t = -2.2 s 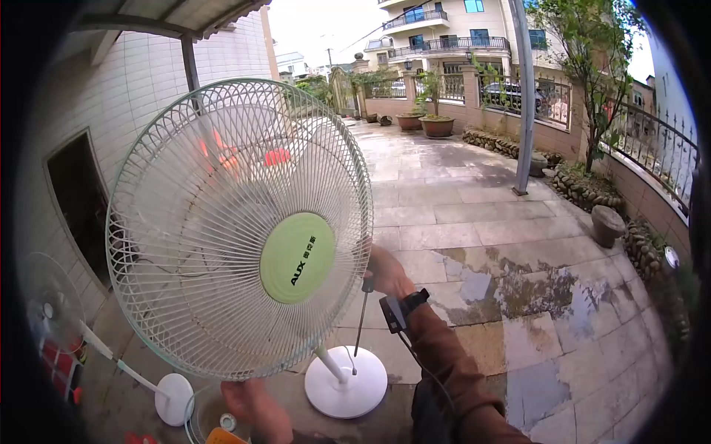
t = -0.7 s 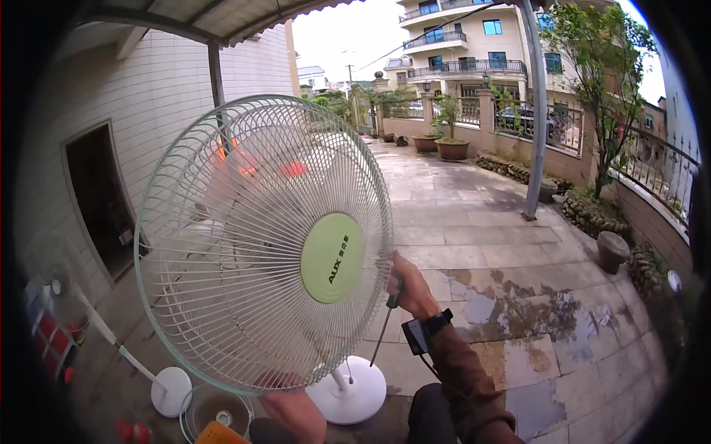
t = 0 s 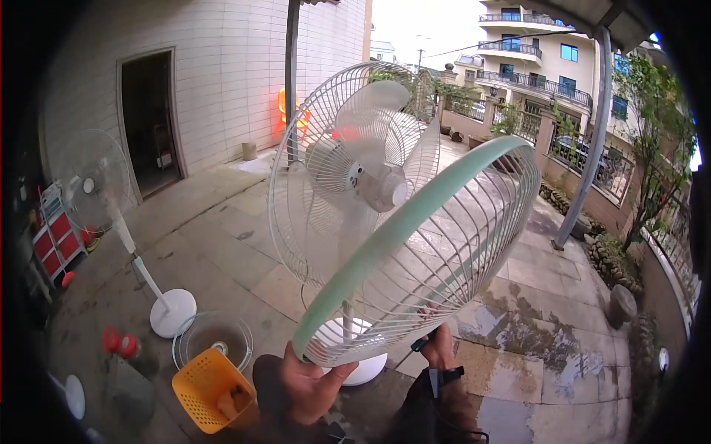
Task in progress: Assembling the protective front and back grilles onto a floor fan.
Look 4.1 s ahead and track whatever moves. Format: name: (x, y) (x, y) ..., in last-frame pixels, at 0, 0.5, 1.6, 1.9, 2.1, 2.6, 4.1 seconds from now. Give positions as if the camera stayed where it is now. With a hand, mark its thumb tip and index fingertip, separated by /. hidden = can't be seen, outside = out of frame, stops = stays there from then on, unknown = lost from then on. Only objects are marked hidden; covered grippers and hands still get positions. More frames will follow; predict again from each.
round wire fan grille with mint rim and green AUX badge: (428, 261) (411, 347) (395, 379) (388, 378) (384, 373) (391, 385) (432, 369)
screwdriver with dark green and yellow handle: (420, 344) (449, 399) (499, 413) (489, 415) (484, 412) (488, 415) (518, 373)
left hand: (351, 364)/(315, 327) (353, 389)/(336, 381) (369, 410)/(366, 410) (361, 402)/(360, 398) (351, 401)/(353, 397) (359, 425)/(364, 416) (355, 398)/(364, 410)
right hand: (436, 310)/(430, 311) (489, 362)/(478, 361) (494, 383)/(491, 382) (489, 382)/(483, 380) (481, 371)/(474, 379) (486, 376)/(480, 386) (502, 341)/(504, 348)

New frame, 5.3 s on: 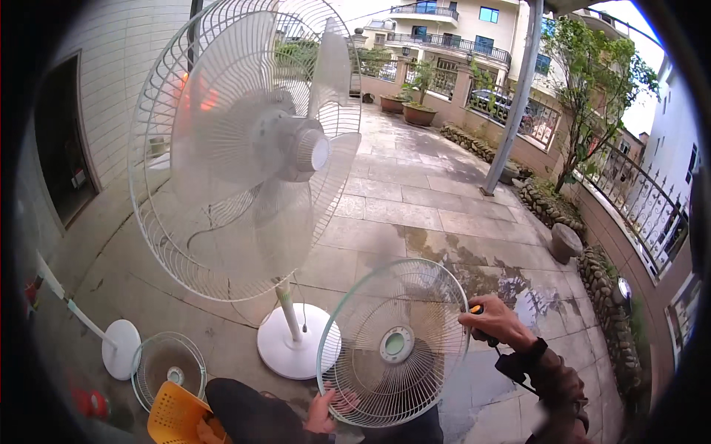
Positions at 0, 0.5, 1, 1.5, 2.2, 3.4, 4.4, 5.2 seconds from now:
round wire fan grille with mint rim and green AUX badge: (394, 344) (383, 351) (376, 359) (357, 371) (350, 372) (354, 371) (357, 371) (361, 371)
screwdriver with dark green and yellow handle: (491, 339) (485, 350) (480, 349) (461, 359) (460, 365) (457, 361) (452, 354) (446, 352)
left hand: (331, 391)/(335, 387) (312, 402)/(317, 397) (311, 417)/(310, 404) (296, 424)/(293, 410) (285, 419)/(282, 407) (288, 417)/(283, 404) (291, 415)/(279, 398) (305, 413)/(280, 393)
right hand: (463, 319)/(470, 325) (457, 325)/(459, 331) (452, 319)/(454, 331) (433, 334)/(437, 347) (435, 338)/(437, 351) (435, 335)/(431, 341) (434, 346)/(434, 348) (434, 352)/(435, 348)

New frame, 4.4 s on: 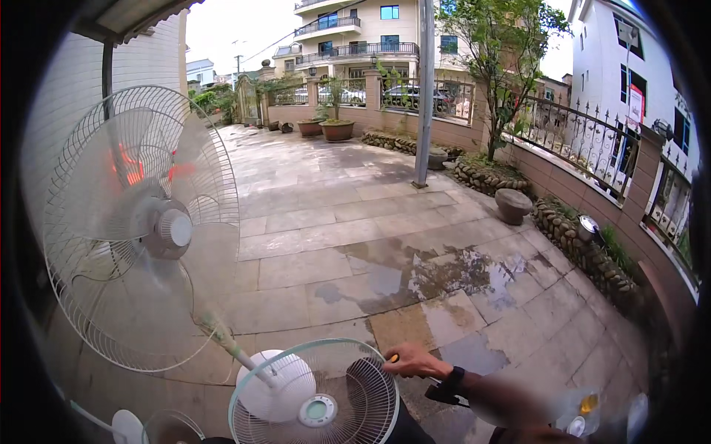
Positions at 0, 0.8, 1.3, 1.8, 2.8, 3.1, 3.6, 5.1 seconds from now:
screwdriver with dark green and yellow handle: (407, 366) (402, 366) (399, 368) (403, 370) (407, 379) (405, 383) (405, 384) (397, 376)
right hand: (383, 366)/(388, 366) (388, 370)/(391, 364) (388, 372)/(392, 364) (390, 377)/(387, 367) (394, 386)/(390, 371) (394, 390)/(388, 376) (396, 392)/(391, 381) (387, 384)/(385, 369)

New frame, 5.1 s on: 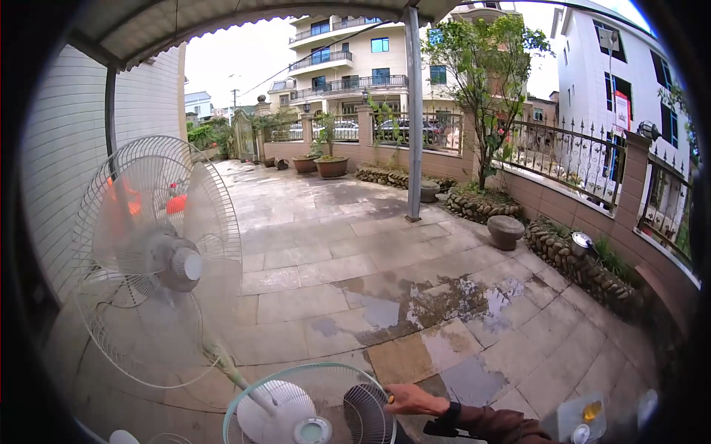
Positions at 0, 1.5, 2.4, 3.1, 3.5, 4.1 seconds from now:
round wire fan grille with mint rim and green AUX badge: (312, 428) (304, 441) (293, 443) outside outside outside
screwdriver with dark green and yellow handle: (393, 400) (400, 392) (386, 415) (383, 416) stops
right hand: (383, 407)/(382, 394) (383, 397)/(386, 386) (376, 420)/(382, 407) (373, 421)/(385, 411) (366, 421)/(379, 410) (368, 420)/(374, 409)

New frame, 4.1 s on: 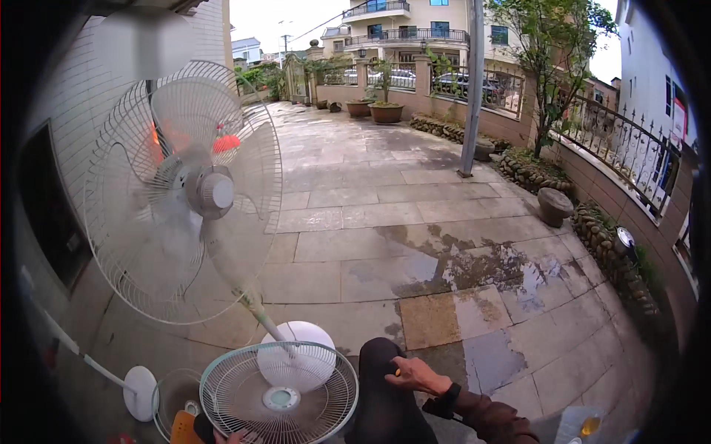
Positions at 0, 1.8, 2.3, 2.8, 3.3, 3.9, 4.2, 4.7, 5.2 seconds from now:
round wire fan grille with mint rim and green AUX badge: (281, 397) (176, 408) outside outside stops
screwdriver with dark green and yellow handle: (399, 373) (426, 343) (421, 335) (419, 329) (417, 321) (328, 373) (257, 427) outside outside
left hand: (240, 432)/(230, 420) outside outside outside outside outside outside outside outside
right hand: (388, 376)/(397, 365) (410, 345)/(412, 336) (405, 338)/(407, 327) (404, 334)/(405, 323) (397, 319)/(396, 309) (340, 328)/(332, 322) (262, 410)/(263, 403) outside (307, 428)/(305, 429)

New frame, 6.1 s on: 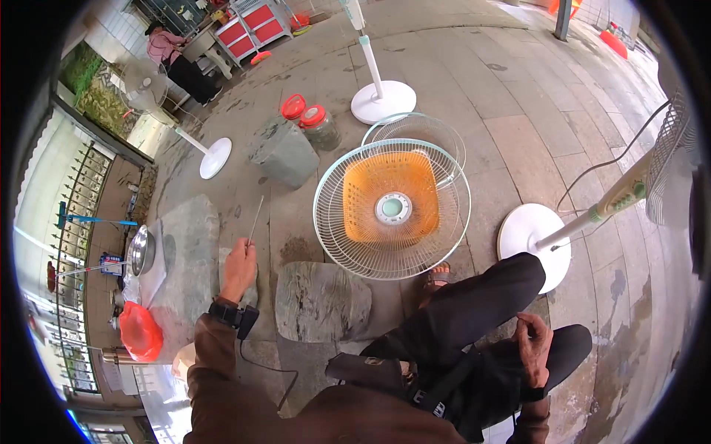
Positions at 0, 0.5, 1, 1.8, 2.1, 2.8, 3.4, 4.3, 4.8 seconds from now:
screwdriver with dark green and yellow handle: (250, 239) (252, 308) (254, 332) (188, 305) (178, 307) (186, 315) (198, 324) hidden hidden
left hand: (251, 246)/(252, 244) (246, 297)/(250, 290) (246, 319)/(251, 320) (191, 305)/(188, 306) (185, 304)/(178, 303) (192, 305)/(177, 301) (320, 258)/(317, 260) (351, 253)/(357, 249) (325, 245)/(328, 239)
right hand: (522, 322)/(519, 317) (527, 307)/(522, 307) (516, 312)/(511, 309) (514, 321)/(510, 315) (510, 320)/(506, 312) (531, 267)/(519, 269) (514, 277)/(506, 277) (518, 301)/(510, 297) (523, 302)/(515, 294)

